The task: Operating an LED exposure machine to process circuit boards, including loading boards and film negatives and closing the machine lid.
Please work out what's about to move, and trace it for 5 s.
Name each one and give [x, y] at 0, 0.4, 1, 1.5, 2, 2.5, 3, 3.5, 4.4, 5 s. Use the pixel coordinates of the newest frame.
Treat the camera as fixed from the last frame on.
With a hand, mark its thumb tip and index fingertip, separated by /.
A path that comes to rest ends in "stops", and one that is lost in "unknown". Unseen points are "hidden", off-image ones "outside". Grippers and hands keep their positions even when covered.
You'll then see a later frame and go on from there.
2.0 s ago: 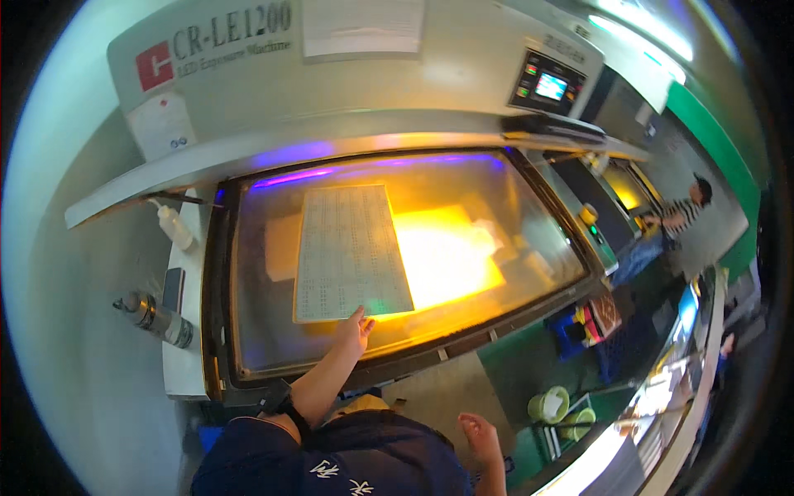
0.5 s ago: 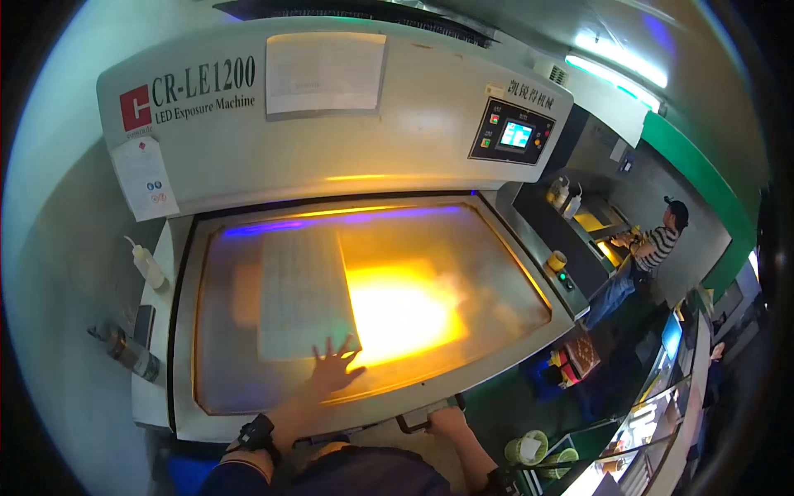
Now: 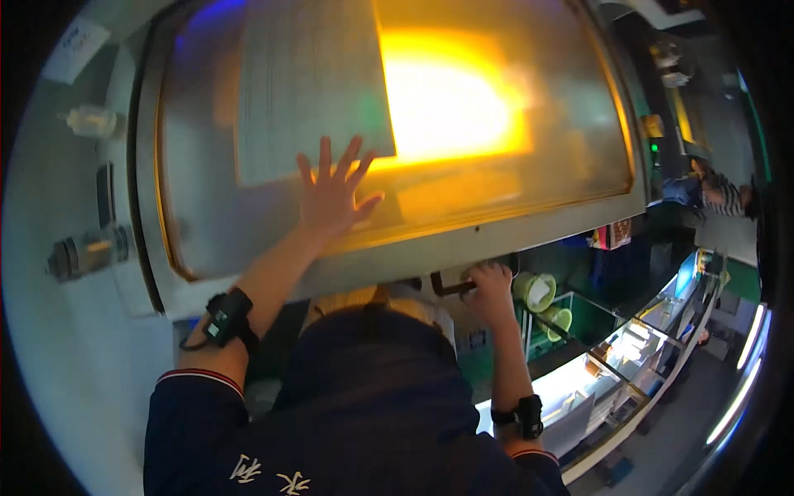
yellow squeegee: hidden hidden hidden [482, 291] [563, 330] [463, 248] [349, 203] [319, 7] [312, 101] [387, 204]
metal-framed exposure lid with handle: [391, 112] [386, 82] stops
left hand: [379, 199]/[373, 153] [385, 199]/[371, 147] [366, 204]/[361, 160] [366, 196]/[362, 153] [384, 194]/[375, 151] [391, 272]/[408, 222] [267, 225]/[281, 189] [256, 25]/[268, 5] [245, 141]/[258, 104] [310, 244]/[317, 201]
right hand: [467, 293]/[468, 281] [481, 288]/[474, 275] [485, 241]/[489, 234] [490, 322]/[486, 312] [535, 353]/[540, 346] [546, 266]/[536, 249] [424, 203]/[397, 179] [398, 11]/outside [400, 106]/[372, 80] [458, 211]/[436, 187]

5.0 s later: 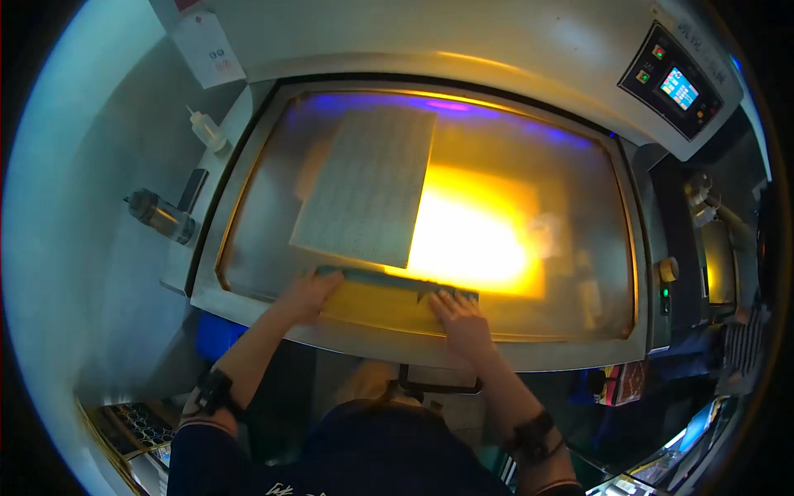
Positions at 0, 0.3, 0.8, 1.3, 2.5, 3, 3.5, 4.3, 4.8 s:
yellow squeegee: [391, 299] [404, 169] [413, 104] [403, 270] [440, 314] [454, 308] [410, 316] [451, 186] [408, 301]
left hand: [323, 307]/[341, 278] [347, 176]/[367, 160] [361, 112]/[374, 106] [349, 280]/[360, 252] [352, 342]/[369, 310] [367, 329]/[384, 303] [330, 331]/[352, 304] [386, 197]/[399, 188] [346, 309]/[368, 286]
right hand: [447, 322]/[434, 297] [466, 196]/[446, 176] [467, 124]/[451, 107] [460, 299]/[442, 273] [641, 329]/[655, 318] [651, 309]/[667, 298] [561, 318]/[580, 300] [457, 380]/[490, 370] [449, 335]/[445, 307]

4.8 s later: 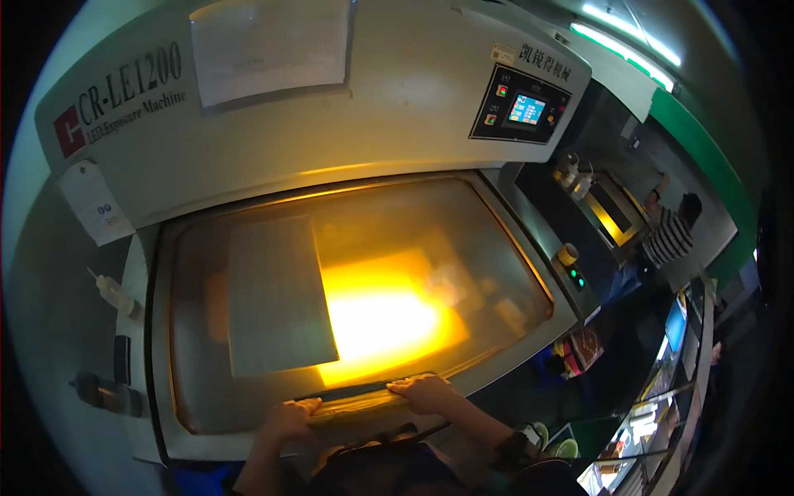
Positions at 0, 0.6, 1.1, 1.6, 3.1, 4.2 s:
yellow squeegee: [360, 399] [404, 402] [405, 388] [410, 386] hidden hidden
metal-framed exposure lid with handle: hidden hidden [337, 267] [334, 279] [334, 264] [371, 223]
grey circuit board with dense dot grid: hidden hidden hidden [263, 266] [315, 388] [382, 436]
left hand: [311, 427]/[318, 400] [386, 457]/[366, 433] [383, 488]/[368, 478] [328, 483]/[325, 478] [89, 340]/[108, 315] [291, 453]/[290, 418]
right hand: [407, 408]/[391, 388] [434, 391]/[422, 381] [434, 392]/[418, 375] [365, 385]/[373, 376] [359, 356]/[377, 336] outside

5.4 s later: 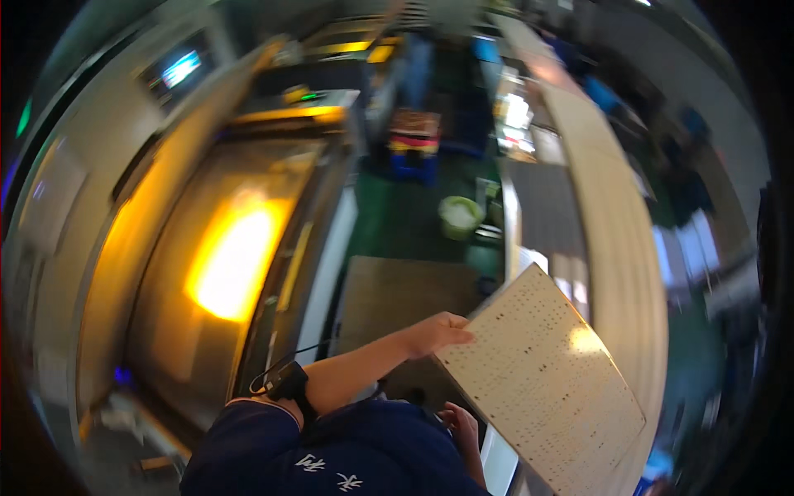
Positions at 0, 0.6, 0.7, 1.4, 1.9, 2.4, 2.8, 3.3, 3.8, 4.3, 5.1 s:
metal-framed exposure lid with handle: [155, 198] [155, 198] [155, 198] [150, 284] [224, 275] [242, 291] stops
beige perforated circuit board: [546, 378] [198, 312] [191, 323] [190, 337] [178, 336] stops
left hand: [469, 339]/[476, 341] [234, 329]/[236, 327] [229, 329]/[232, 327] [235, 347]/[214, 345] [256, 304]/[258, 291] [243, 337]/[222, 339] [267, 283]/[243, 302] [285, 285]/[254, 306] [289, 282]/[259, 297] [284, 238]/[281, 234] [303, 345]/[300, 343]
right hand: [458, 408]/[446, 405] [350, 322]/[352, 321] [325, 308]/[327, 305] [167, 175]/[154, 161] [323, 284]/[323, 273] [296, 264]/[297, 269] [206, 105]/[202, 101] [182, 93]/[177, 87] [237, 167]/[240, 171] [349, 184]/[347, 188] [359, 258]/[353, 253]

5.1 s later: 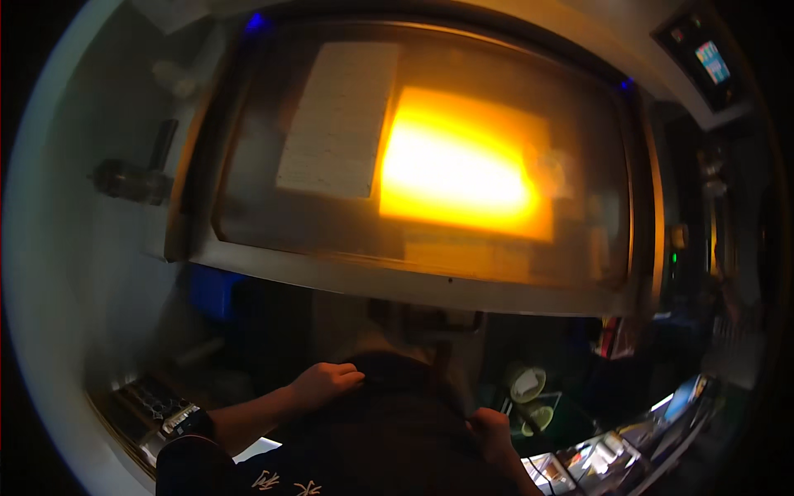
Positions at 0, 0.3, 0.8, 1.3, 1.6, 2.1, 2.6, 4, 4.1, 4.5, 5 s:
yellow squeegee: hidden hidden hidden [494, 324] [424, 361] [346, 181] [372, 36] [373, 38] [376, 33] [356, 156] [388, 272]
left hand: [358, 388]/[360, 378] [353, 401]/[352, 395] [346, 454]/[356, 434] [377, 392]/[368, 367] [358, 380]/[374, 343] [288, 192]/[306, 167] [326, 52]/[341, 39] [327, 56]/[345, 46] [332, 53]/[349, 43] [308, 154]/[312, 155] [329, 281]/[345, 256]
right hand: [464, 424]/[470, 419] [466, 377]/[466, 377] [492, 289]/[497, 280] [512, 346]/[511, 330] [487, 374]/[475, 360] [403, 207]/[390, 180] [431, 58]/[413, 42] [434, 58]/[414, 42] [437, 55]/[417, 38] [414, 174]/[403, 162] [439, 288]/[428, 260]

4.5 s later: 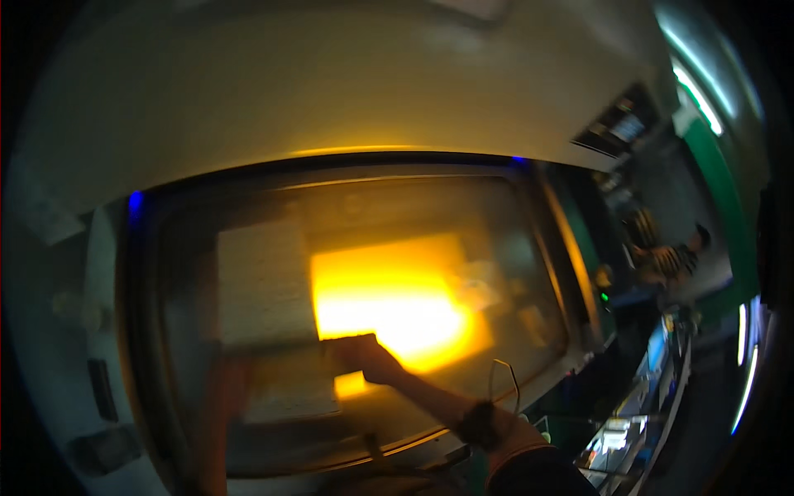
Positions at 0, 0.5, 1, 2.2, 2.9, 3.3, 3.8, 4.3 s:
yellow squeegee: [298, 366] [373, 448] [428, 409] [296, 336] [404, 433] [426, 441] [438, 389] [439, 419]
left hand: [251, 376]/[253, 372] [328, 474]/[331, 450] [384, 455]/[388, 427] [233, 361]/[237, 337] [357, 453]/[362, 423] [401, 479]/[388, 457] outside outside
right hand: [357, 361]/[342, 352] [420, 439]/[401, 424] [583, 317]/[605, 302] [485, 470]/[504, 461] [445, 439]/[443, 413] [463, 418]/[443, 412] [473, 379]/[457, 372] [426, 368]/[424, 350]

